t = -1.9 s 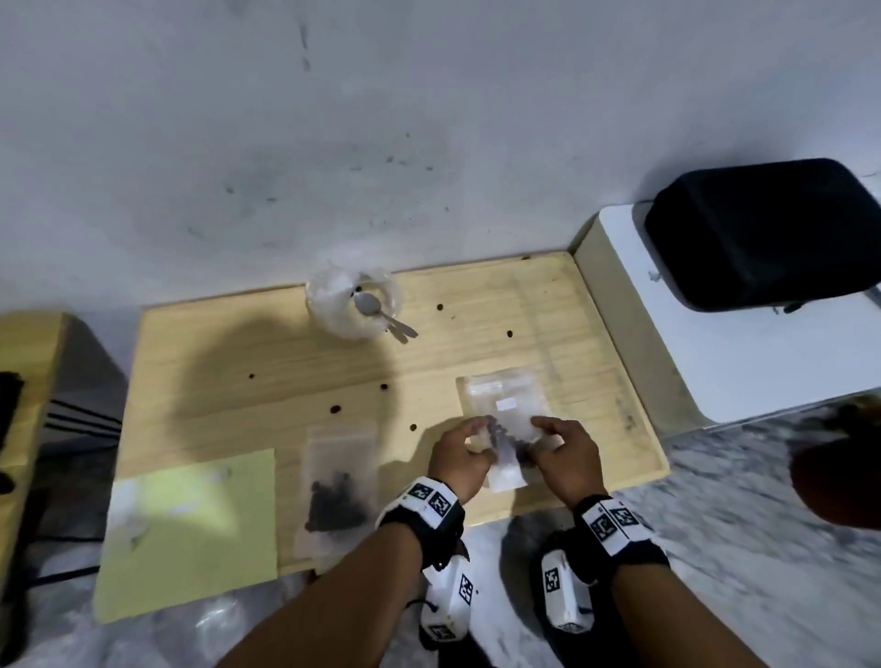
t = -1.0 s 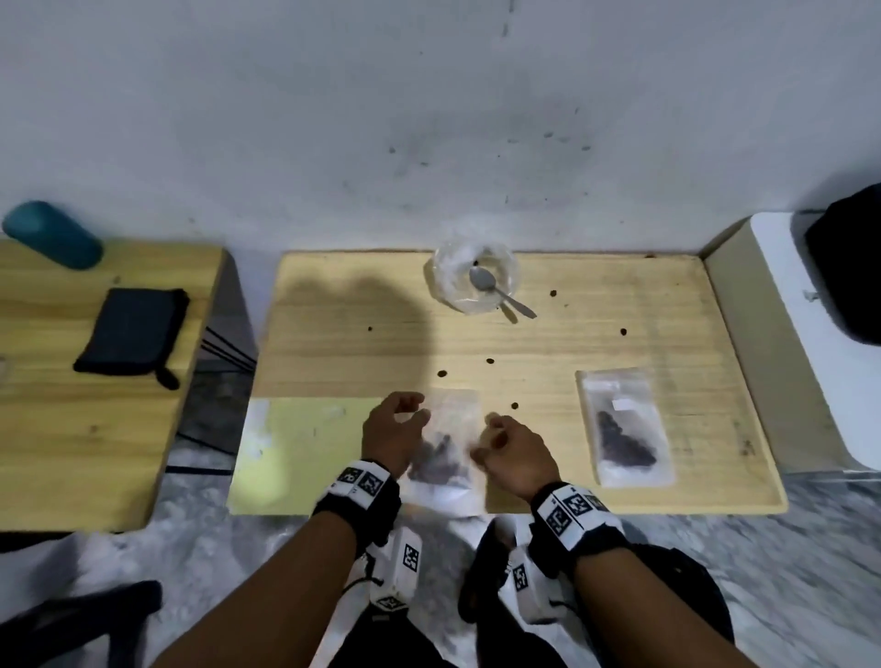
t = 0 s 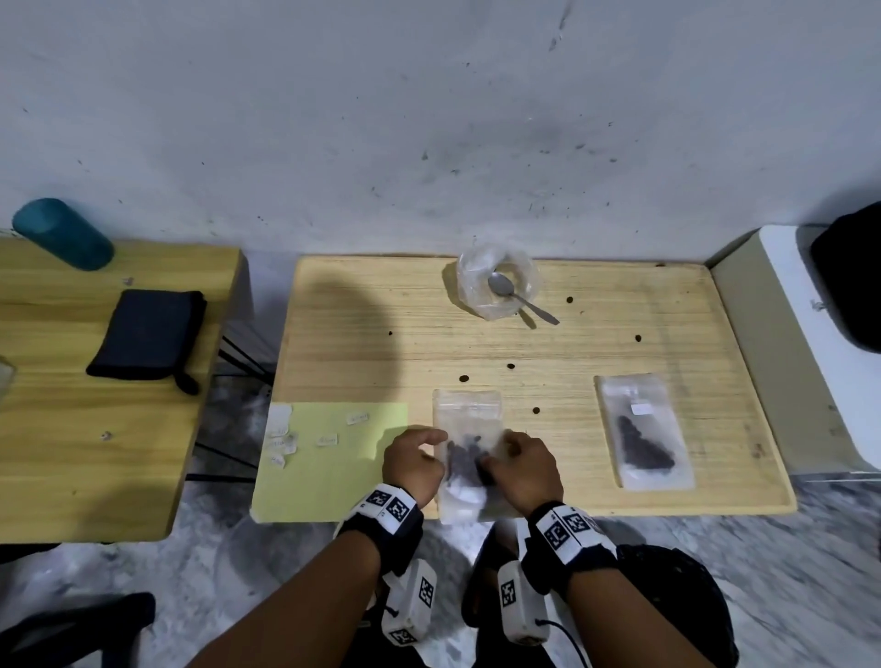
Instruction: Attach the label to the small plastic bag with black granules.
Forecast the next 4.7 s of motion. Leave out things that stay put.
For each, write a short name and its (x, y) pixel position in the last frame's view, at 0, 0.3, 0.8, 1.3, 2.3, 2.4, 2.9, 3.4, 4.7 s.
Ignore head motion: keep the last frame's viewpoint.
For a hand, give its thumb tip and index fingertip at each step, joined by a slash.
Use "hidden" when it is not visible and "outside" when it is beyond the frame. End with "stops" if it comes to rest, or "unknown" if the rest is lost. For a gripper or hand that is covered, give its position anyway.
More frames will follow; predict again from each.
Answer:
small zip bag of black granules: (468, 452) (474, 446) (442, 419) (299, 382) (339, 374) (359, 367) (418, 373) (415, 380) (541, 403)
small white label: (358, 417) (358, 417) (358, 417) (364, 401) (380, 361) (389, 351) (423, 345) (414, 349) (546, 378)
left hand: (425, 463)/(448, 440) (432, 460)/(458, 432) (435, 418)/(439, 401) (299, 390)/(297, 369) (328, 378)/(325, 350) (345, 371)/(347, 344) (400, 360)/(407, 335) (403, 347)/(404, 338) (525, 413)/(533, 390)
right hand: (481, 456)/(492, 457) (487, 454)/(508, 438) (464, 419)/(471, 389) (366, 425)/(376, 403) (383, 375)/(389, 368) (394, 365)/(400, 361) (428, 342)/(427, 352) (421, 343)/(433, 346) (576, 421)/(579, 404)

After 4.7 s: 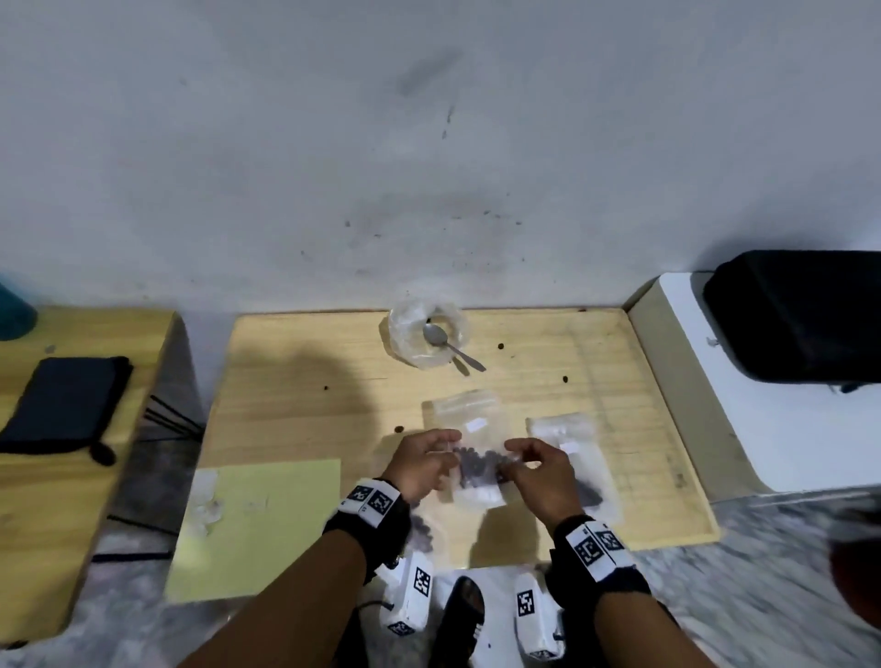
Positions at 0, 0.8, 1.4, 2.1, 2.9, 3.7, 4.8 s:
small zip bag of black granules: (472, 449) (577, 452) (574, 467) stops
small zip bag of black granules: (420, 529) (420, 529) (402, 513) (221, 478) (160, 483) (219, 452) (345, 433)
small white label: (476, 424) (579, 442) stops
small white label: (255, 505) (255, 505) (255, 505) (253, 505) (251, 504) (281, 447) (348, 399)
left hand: (453, 460)/(461, 437) (524, 470)/(520, 450) (387, 507)/(389, 493) (211, 475)/(213, 449) (149, 484)/(147, 455) (213, 449)/(208, 424) (337, 398)/(336, 385)
right hand: (502, 465)/(505, 448) (549, 476)/(548, 459) (418, 514)/(434, 513) (297, 477)/(287, 458) (255, 507)/(254, 490) (288, 456)/(284, 444) (358, 394)/(388, 376)

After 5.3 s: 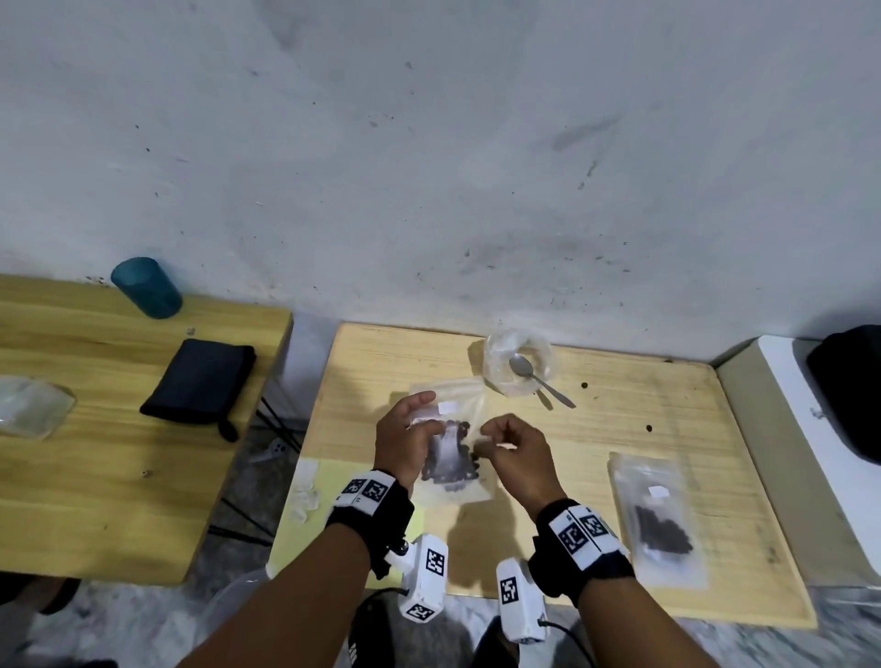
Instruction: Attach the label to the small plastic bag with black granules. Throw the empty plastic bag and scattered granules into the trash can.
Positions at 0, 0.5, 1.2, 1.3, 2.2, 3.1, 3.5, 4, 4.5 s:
small zip bag of black granules: (450, 442) (542, 482) (689, 525) (692, 523) (673, 478) stops
small white label: (449, 408) (541, 445) (675, 495) (677, 493) hidden hidden hidden hidden hidden
metal spoon: (535, 377) (535, 377) (535, 377) (535, 377) (535, 377) (604, 399) (607, 415) (608, 407) (608, 407)
left hand: (438, 426)/(436, 399) (510, 478)/(514, 452) (653, 524)/(642, 498) (649, 516)/(642, 494) (507, 372)/(513, 348) (525, 371)/(513, 356) (517, 366)/(515, 356) (520, 368)/(519, 358) (507, 371)/(507, 361)
right hand: (478, 452)/(484, 441) (567, 495)/(565, 472) (688, 546)/(693, 518) (689, 532)/(697, 509) (555, 385)/(564, 377) (632, 411)/(631, 398) (611, 420)/(619, 414) (660, 411)/(655, 423) (648, 422)/(652, 417)

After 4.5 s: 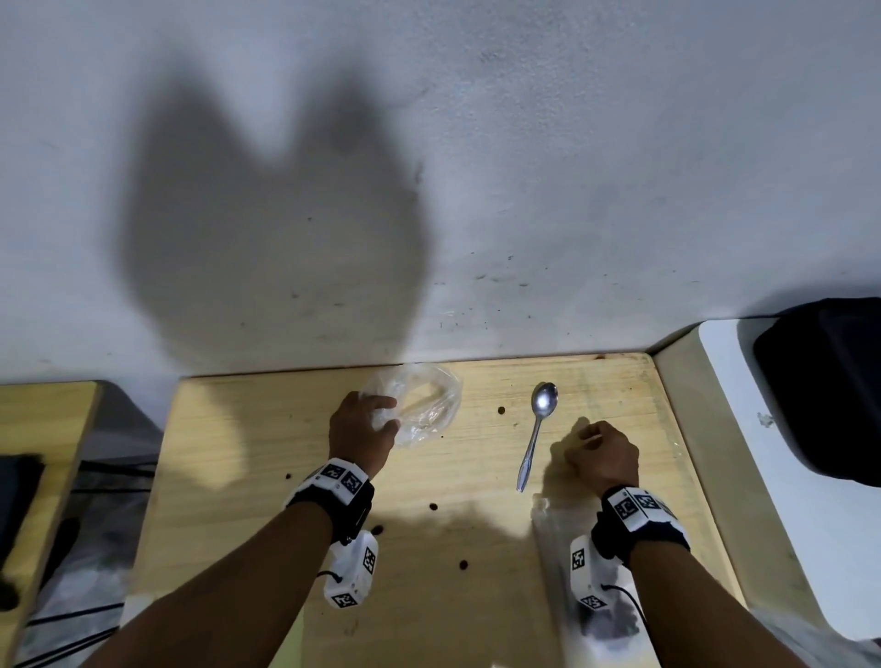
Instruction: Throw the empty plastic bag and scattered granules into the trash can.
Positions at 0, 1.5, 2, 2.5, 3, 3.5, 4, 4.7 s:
crumpled empty clear plastic bag: (417, 401) (419, 405) (409, 407) (398, 407) (395, 438) (387, 466) (380, 461) (369, 457)
loose black granules: (434, 507) (550, 412) (519, 412) (526, 427) (494, 508) (483, 566) (490, 553) (444, 505)
left hand: (397, 422)/(396, 407) (401, 424)/(401, 409) (386, 425)/(387, 410) (377, 427)/(376, 411) (370, 467)/(369, 450) (365, 498)/(364, 480) (354, 494)/(354, 476) (340, 488)/(338, 469)
right hand: (575, 453)/(579, 443) (541, 415)/(533, 416) (518, 414)/(513, 411) (520, 418)/(515, 420) (474, 518)/(475, 527) (457, 579)/(456, 579) (485, 532)/(479, 556) (429, 517)/(427, 511)

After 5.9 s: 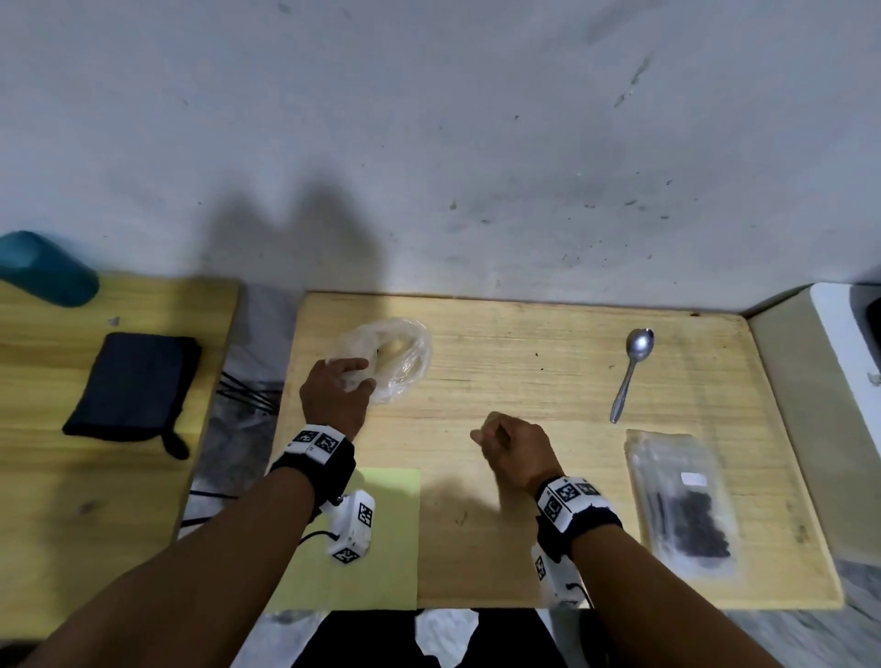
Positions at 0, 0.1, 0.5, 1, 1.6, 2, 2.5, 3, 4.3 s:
crumpled empty clear plastic bag: (385, 358) (380, 354) (355, 338) (345, 335) (375, 340) (525, 380) outside outside outside
loose black granules: (500, 437) (507, 422) (478, 392) (419, 388) (473, 384) (610, 450) outside outside hidden
left hand: (373, 380)/(368, 365) (370, 378)/(362, 363) (349, 360)/(341, 348) (340, 357)/(333, 347) (365, 361)/(360, 349) (510, 400)/(509, 384) (873, 646)/(876, 625) outside outside
right hand: (479, 432)/(488, 444) (494, 410)/(492, 430) (464, 385)/(464, 393) (397, 391)/(397, 380) (467, 371)/(464, 380) (570, 442)/(588, 456) outside outside outside

